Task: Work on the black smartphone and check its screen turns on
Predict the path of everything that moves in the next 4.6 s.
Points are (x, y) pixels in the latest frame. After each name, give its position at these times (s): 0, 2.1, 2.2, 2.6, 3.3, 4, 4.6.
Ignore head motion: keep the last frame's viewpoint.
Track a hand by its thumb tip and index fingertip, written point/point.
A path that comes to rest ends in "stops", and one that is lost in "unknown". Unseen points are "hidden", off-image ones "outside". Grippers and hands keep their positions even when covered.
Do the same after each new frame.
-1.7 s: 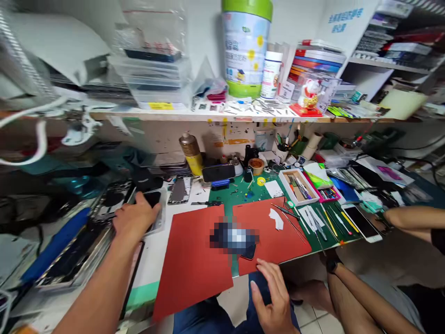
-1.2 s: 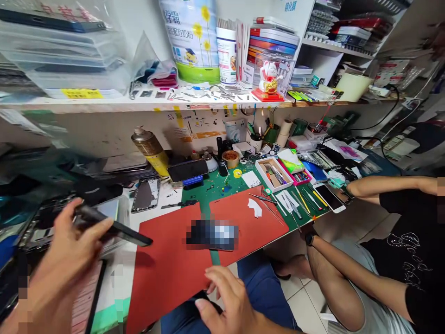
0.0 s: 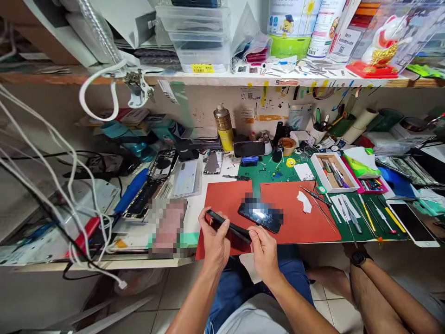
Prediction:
black smartphone in dark case: (229, 227) hidden (237, 222) (236, 225) (236, 225) (236, 221) (237, 218)
SIM ejector pin on key ring: hidden hidden (285, 242) (272, 246) (272, 246) (297, 227) (305, 225)
right hand: (253, 232)/(245, 233) (326, 208)/(322, 213) (291, 233)/(287, 237) (263, 236)/(257, 237) (263, 235)/(257, 236) (312, 213)/(303, 215) (265, 236)/(256, 231)

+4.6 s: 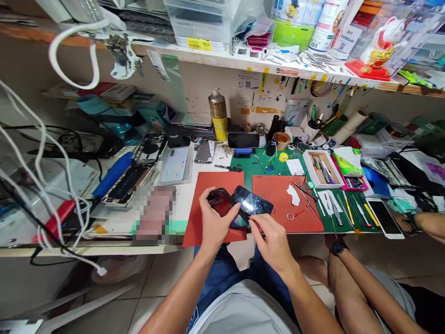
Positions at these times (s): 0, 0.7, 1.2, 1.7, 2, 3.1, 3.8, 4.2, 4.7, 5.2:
black smartphone in dark case: (227, 207) (232, 206) (232, 207) (188, 174) (181, 166) stops
black smartphone with orange frame: (253, 202) (253, 202) (253, 202) (253, 202) (253, 202) (255, 204) (257, 215) (262, 219) stops
SIM ejector pin on key ring: (296, 215) (296, 215) (296, 215) (296, 215) (296, 215) (297, 215) (265, 256) hidden hidden hidden
left hand: (239, 204)/(215, 189) (243, 205)/(225, 187) (243, 202)/(224, 185) (202, 168)/(185, 151) (197, 159)/(179, 144) (240, 206)/(258, 189) (247, 228)/(252, 199) (257, 234)/(255, 207) stops
right hand: (254, 225)/(245, 220) (252, 219)/(248, 220) (252, 215)/(250, 218) (282, 195)/(276, 198) (283, 183)/(280, 188) (309, 204)/(306, 207) (271, 237)/(271, 233) (277, 231)/(282, 229) stops

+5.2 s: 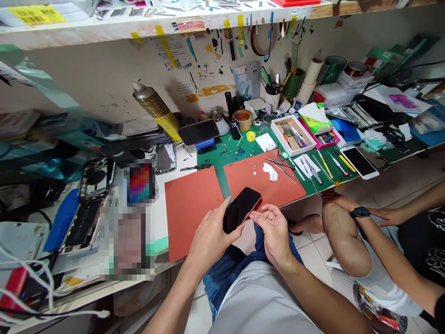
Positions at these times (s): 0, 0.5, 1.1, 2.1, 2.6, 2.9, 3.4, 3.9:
left hand: (241, 223)/(230, 199) (241, 225)/(239, 197) (232, 217)/(233, 191) unknown
right hand: (254, 214)/(263, 209) (257, 213)/(264, 207) (272, 183)/(268, 183) (243, 213)/(245, 217) (243, 213)/(241, 219) stops

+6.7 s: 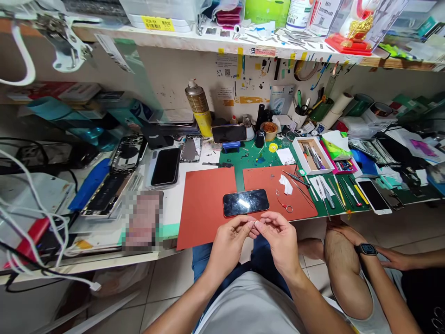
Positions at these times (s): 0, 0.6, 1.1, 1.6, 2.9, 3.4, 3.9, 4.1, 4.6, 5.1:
black smartphone with orange frame: (245, 202) (245, 202) (249, 201) (262, 206) (265, 209) (266, 208) stops
left hand: (256, 221)/(259, 224) (252, 222)/(257, 219) (243, 214)/(253, 191) (261, 217)/(262, 194) (267, 221)/(262, 194) (275, 220)/(266, 194) (273, 219)/(264, 192) (273, 217)/(265, 192) (272, 217)/(262, 192) (268, 219)/(263, 191)
right hand: (257, 222)/(260, 218) (260, 224)/(260, 220) (278, 228)/(278, 223) (274, 216)/(274, 215) (276, 213)/(278, 213) (278, 213)/(277, 214) (282, 211)/(276, 212) (279, 211)/(274, 212) (279, 211)/(274, 213) (281, 206)/(270, 210)

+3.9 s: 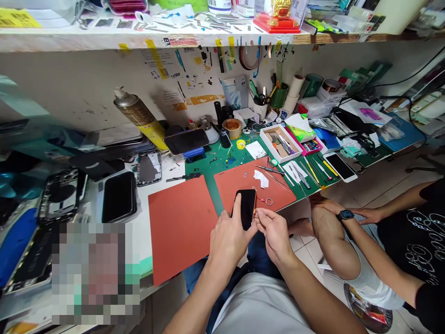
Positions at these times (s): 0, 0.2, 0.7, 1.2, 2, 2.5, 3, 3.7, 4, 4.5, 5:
black smartphone with orange frame: (244, 209) (245, 209) (246, 208) (244, 209) (238, 231) (222, 206) (210, 188) (214, 185) stops
left hand: (253, 219)/(238, 195) (252, 218)/(239, 194) (251, 219)/(236, 195) (247, 222)/(237, 195) (211, 247)/(231, 212) (201, 197)/(232, 195) (195, 175)/(224, 178) (200, 172)/(229, 175) stops
right hand: (257, 210)/(254, 212) (255, 211)/(252, 213) (254, 212)/(252, 214) (255, 206)/(248, 212) (250, 216)/(233, 227) (235, 203)/(226, 202) (219, 211)/(222, 203) (223, 197)/(229, 209) (220, 205)/(223, 207) (218, 210)/(223, 208) (217, 209)/(222, 207)

